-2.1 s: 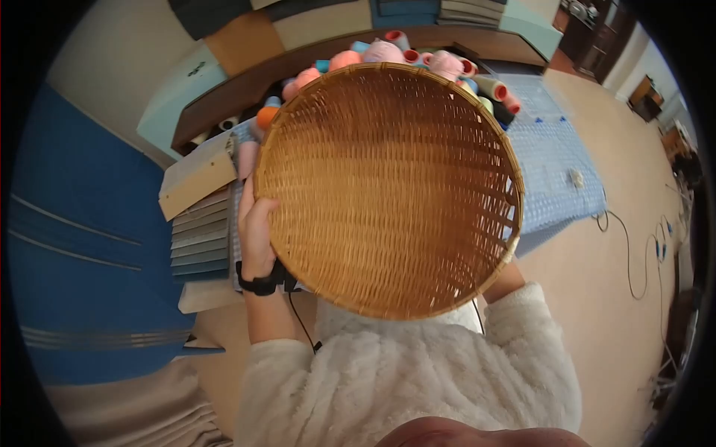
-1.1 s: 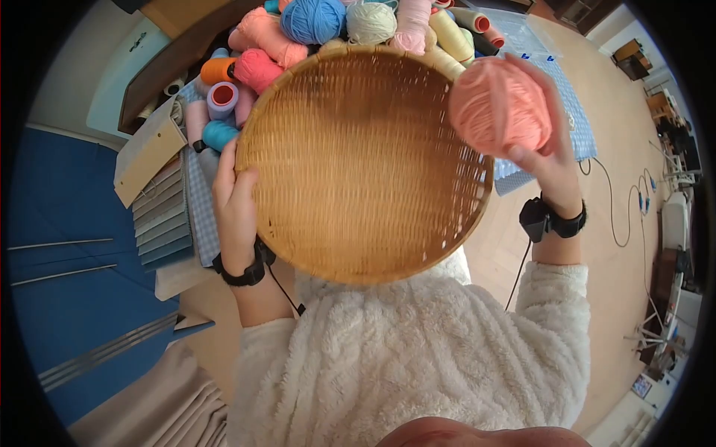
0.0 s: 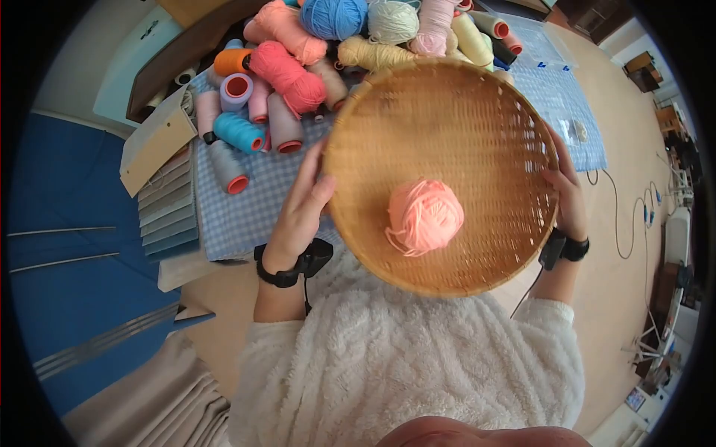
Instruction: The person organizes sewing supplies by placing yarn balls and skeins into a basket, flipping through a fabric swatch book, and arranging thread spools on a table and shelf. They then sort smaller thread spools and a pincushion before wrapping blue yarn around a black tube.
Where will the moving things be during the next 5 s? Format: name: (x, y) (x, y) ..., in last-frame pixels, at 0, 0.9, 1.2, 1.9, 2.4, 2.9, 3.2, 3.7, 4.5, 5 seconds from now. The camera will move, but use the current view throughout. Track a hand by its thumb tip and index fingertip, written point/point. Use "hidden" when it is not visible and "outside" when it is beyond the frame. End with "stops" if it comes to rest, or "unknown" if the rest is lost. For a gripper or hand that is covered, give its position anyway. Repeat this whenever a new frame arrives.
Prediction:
round woven bamboo basket: (440, 177) (394, 204) (374, 202) stops
peach yarn ball: (425, 216) (400, 198) (370, 194) (376, 203) stops
turquoise yarn skein: hidden (203, 127) (318, 164) (327, 188) (327, 187) (327, 189) (327, 190) (326, 191) (325, 191) (338, 168)
coral red yarn skein: (288, 77) (288, 77) (288, 77) (291, 77) (281, 54) (365, 122) (395, 150) stops
salmon yarn skein: (289, 30) (289, 30) (289, 30) (289, 30) (289, 30) (289, 30) (288, 33) (277, 21) (401, 247) (403, 245)
blue yarn ball: (333, 15) (333, 15) (333, 15) (333, 15) (333, 15) (333, 15) (333, 15) (333, 15) (307, 88) (329, 239)
left hand: (330, 176)/(328, 137) (199, 173)/(183, 141) (285, 201)/(292, 159) (262, 76)/(285, 42) (261, 73)/(261, 30) (318, 57)/(320, 31) (312, 51)/(291, 15) (238, 38)/(250, 11) (315, 98)/(308, 59) (314, 280)/(367, 222)
right hand: (546, 172)/(543, 127) (492, 178)/(485, 140) (468, 175)/(460, 134) (468, 174)/(460, 137) (469, 172)/(461, 141) unknown

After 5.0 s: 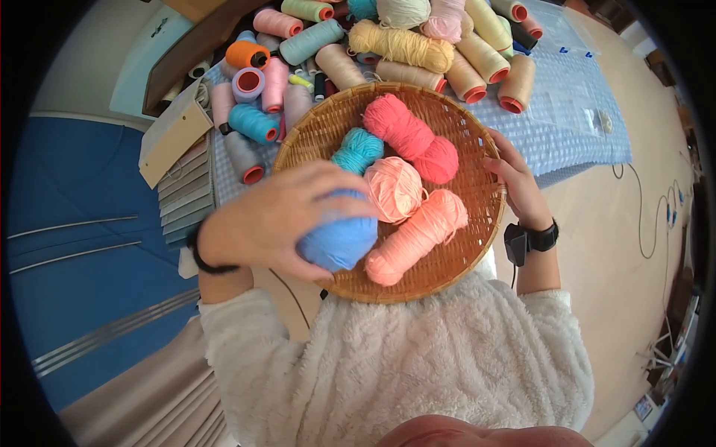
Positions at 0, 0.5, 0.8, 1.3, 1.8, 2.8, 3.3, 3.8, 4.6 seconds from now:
turquoise yarn skein: (354, 156) (341, 176) (341, 175) (340, 178) (344, 176) (346, 175) (344, 176) (337, 189) (333, 194)
coral red yarn skein: (409, 137) (409, 138) (409, 137) (409, 138) (408, 137) (409, 135) (407, 134) (392, 119) (392, 118)
blue yarn ball: (337, 230) (347, 244) stops
yellow yarn skein: (402, 46) (402, 46) (402, 48) (310, 145) (315, 156) (314, 156) (312, 156) (333, 120) (312, 156)
off-white yarn ball: (403, 9) (403, 9) (403, 9) (403, 9) (403, 9) (470, 186) stops
pale pink yarn skein: (445, 18) (445, 18) (445, 18) (445, 18) (445, 18) (453, 11) (439, 16) (405, 144) (391, 149)
turquoise yarn skein: (362, 8) (362, 8) (362, 8) (362, 8) (362, 8) (362, 8) (362, 8) (362, 8) (404, 8)
left hand: (323, 271)/(376, 213) (356, 94)/(365, 40) (366, 55)/(373, 26) (302, 175)/(293, 137) (367, 56)/(386, 6) (459, 43)/(464, 17) (454, 35)/(460, 21) (344, 202)/(379, 164) (378, 24)/outside

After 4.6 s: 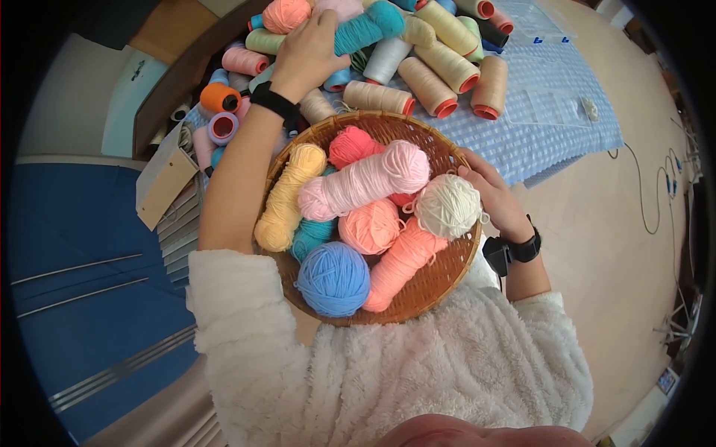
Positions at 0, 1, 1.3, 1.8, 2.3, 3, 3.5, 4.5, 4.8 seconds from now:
peach yarn ball: (369, 225) (380, 210) (381, 216) (373, 218) (373, 216) (362, 216) (355, 216) stops
coral red yarn skein: (360, 150) (360, 147) (360, 147) (359, 147) (360, 146) (361, 145) (360, 144) (378, 147) (374, 146)
salmon yarn skein: (403, 264) (390, 282) (387, 286) (391, 286) (387, 287) (381, 296) (385, 290) stops
blue yarn ball: (333, 279) (332, 286) (330, 290) (330, 289) (330, 287) (330, 295) (330, 288) stops
yellow yarn skein: (290, 197) (295, 174) (300, 166) (292, 194) (306, 162) (294, 179) (291, 192) (282, 211) (282, 211)
pale pink yarn skein: (364, 180) (366, 170) (374, 174) (368, 179) (370, 177) (387, 165) (370, 176) stops
turquoise yarn skein: (360, 30) (375, 245) (364, 246) (356, 247) (358, 244) (382, 268) (355, 248) stops
pale pink yarn ball: (338, 8) (338, 8) (338, 8) (351, 66) (256, 214) (397, 213) stops
salmon orange yarn ball: (286, 13) (286, 13) (286, 13) (286, 13) hidden hidden (286, 18) (339, 134) (331, 137)
left hand: (337, 52)/(331, 20) (349, 264)/(397, 249) (344, 273)/(392, 251) (348, 87)/(375, 51) (267, 256)/(254, 188) (375, 293)/(421, 249) (279, 23)/outside (338, 167)/(359, 97) (327, 173)/(338, 99)

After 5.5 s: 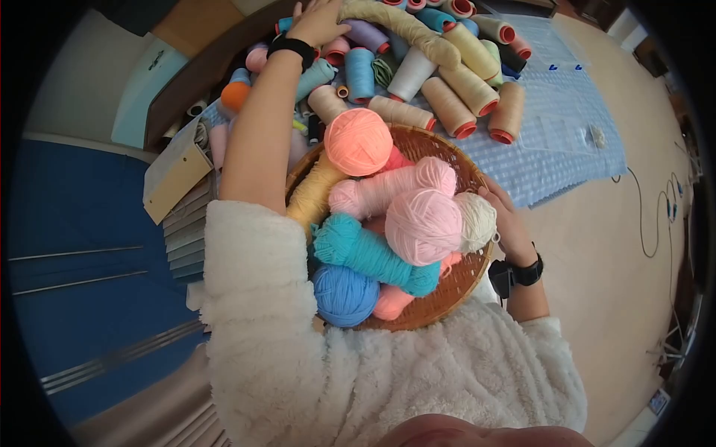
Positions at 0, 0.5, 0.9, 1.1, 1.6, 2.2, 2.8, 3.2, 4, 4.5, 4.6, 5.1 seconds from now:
turquoise yarn skein: hidden hidden hidden hidden hidden hidden (343, 224) (335, 228) (317, 248) (318, 236) (317, 237) (318, 244)
salmon yarn skein: (396, 301) (396, 299) (397, 297) (388, 307) (407, 298) (396, 298) (406, 291) (455, 253) (447, 260) (443, 266) stops
blue yarn ball: (345, 294) (344, 294) (344, 292) (346, 298) (337, 293) (354, 287) hidden hidden (332, 289) (328, 292) (326, 291) (334, 290)
yellow yarn skein: (312, 192) (307, 202) (307, 200) (305, 200) (312, 187) (321, 171) (311, 190) (314, 192) (311, 196) stops
pale pink yarn skein: (392, 187) (391, 187) (389, 183) (353, 193) (442, 175) (444, 179) (355, 184) (357, 182) (438, 170) (432, 175) (431, 174) (439, 176)
turquoise yarn skein: (375, 256) (372, 254) (376, 250) (350, 235) (420, 271) (389, 259) (413, 258) (429, 265) (405, 265) (401, 272) (402, 272) (411, 271)
pale pink yarn ball: (424, 226) (421, 223) (425, 218) (440, 217) (434, 222) (428, 220) (438, 213) (442, 213) (426, 215) (421, 225) (422, 224) (433, 225)
salmon orange yarn ball: (358, 142) (356, 139) (359, 139) (352, 138) (351, 122) (357, 135) (365, 130) (366, 128) (355, 121) (357, 136) (357, 135) (365, 134)
long cream yarn hank: (392, 19) (388, 21) (294, 115) (383, 230) (374, 230) (334, 239) (349, 256) (371, 233) (358, 256) (360, 219) (359, 218) (370, 228)
left hand: (345, 26)/(344, 2) (335, 0)/outside (258, 110)/(253, 75) (345, 334)/(355, 294) (398, 206)/(425, 159) (311, 287)/(314, 235) (352, 314)/(354, 278) (365, 327)/(382, 320) (386, 230)/(418, 179) (253, 224)/(248, 192) (266, 234)/(262, 210) (302, 267)/(287, 228)

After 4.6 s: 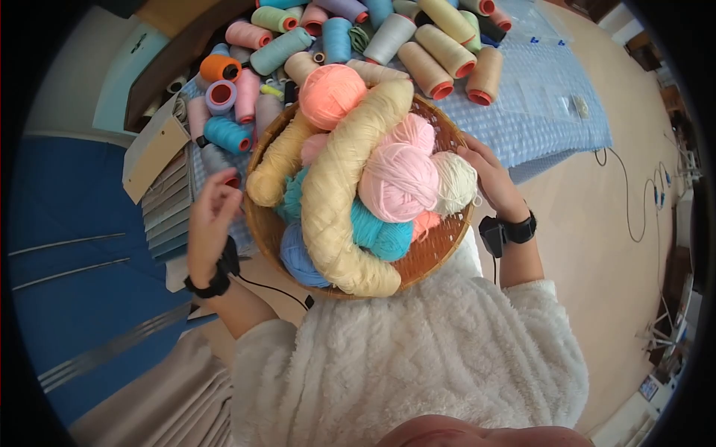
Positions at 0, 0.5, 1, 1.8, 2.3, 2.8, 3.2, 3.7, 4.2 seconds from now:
round woven bamboo basket: (359, 192) (352, 194) (362, 187) (378, 185) (381, 184) (369, 185) stops
turquoise yarn skein: (291, 198) (292, 205) (287, 192) (316, 186) (314, 185) (326, 185) (333, 184) (331, 184) (325, 182)
salmon yarn skein: (424, 225) (431, 224) (428, 234) (454, 227) hidden hidden hidden hidden hidden
blue yarn ball: (301, 255) (318, 251) (299, 247) (336, 235) (330, 240) (353, 236) (361, 232) (359, 234) (352, 230)
yellow yarn skein: (281, 160) (283, 159) (284, 143) (316, 137) stops
off-white yarn ball: (454, 182) (453, 183) (465, 196) (485, 190) (485, 193) stops
pale pink yarn skein: (407, 132) (403, 134) (427, 137) (449, 134) (454, 140) (363, 138) (365, 137) (362, 138) (357, 136)
turquoise yarn skein: (379, 232) (401, 227) (385, 238) (425, 228) (419, 235) (440, 231) (449, 227) (444, 228) (437, 222)
pale pink yarn ball: (399, 182) (419, 179) (413, 191) (451, 181) (445, 190) (468, 189) (474, 184) (470, 187) (462, 181)
salmon orange yarn ball: (332, 96) (340, 94) (351, 86) (386, 84) (387, 87) (396, 86) (398, 83) (397, 85) (392, 85)
long cream yarn hank: (335, 179) (339, 188) (343, 175) (379, 177) (380, 178) (386, 182) (380, 188) (379, 187) (376, 183)
left hand: (238, 194)/(235, 171) (276, 231)/(261, 192) (264, 221)/(253, 182) (290, 206)/(283, 174) (287, 210)/(279, 176) (294, 211)/(284, 173) stops
right hand: (460, 148)/(444, 136) (463, 151)/(452, 130) (475, 170)/(462, 143) (490, 154)/(476, 149) (490, 157)/(474, 154) (497, 159)/(477, 152) (500, 164)/(489, 153) (500, 159)/(476, 156) (498, 155)/(476, 150)

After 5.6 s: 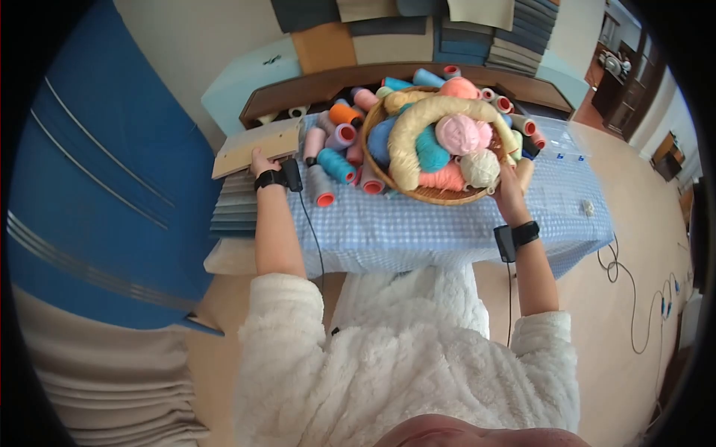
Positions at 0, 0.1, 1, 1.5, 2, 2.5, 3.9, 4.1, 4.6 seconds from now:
pale pink yarn skein: (482, 132) (480, 133) (470, 130) stops
fabric swatch book: (241, 184) (242, 181) (210, 143) (206, 147) (253, 160) (267, 211) (226, 127) (235, 123) (275, 125)
left hand: (256, 143)/(257, 144) (259, 140)/(256, 144) (199, 49)/(180, 56) (195, 45)/(174, 50) (275, 128)/(253, 112) (227, 182)/(202, 152) (143, 37)/(132, 35) (158, 23)/(143, 24) (178, 37)/(163, 39)
right hand: (498, 159)/(486, 154) (498, 161)/(487, 155) (498, 160)/(494, 148) (517, 125)/(532, 89) (334, 167)/(312, 119) (310, 186)/(308, 174) (506, 128)/(508, 106) (535, 127)/(541, 112) (529, 128)/(534, 117)

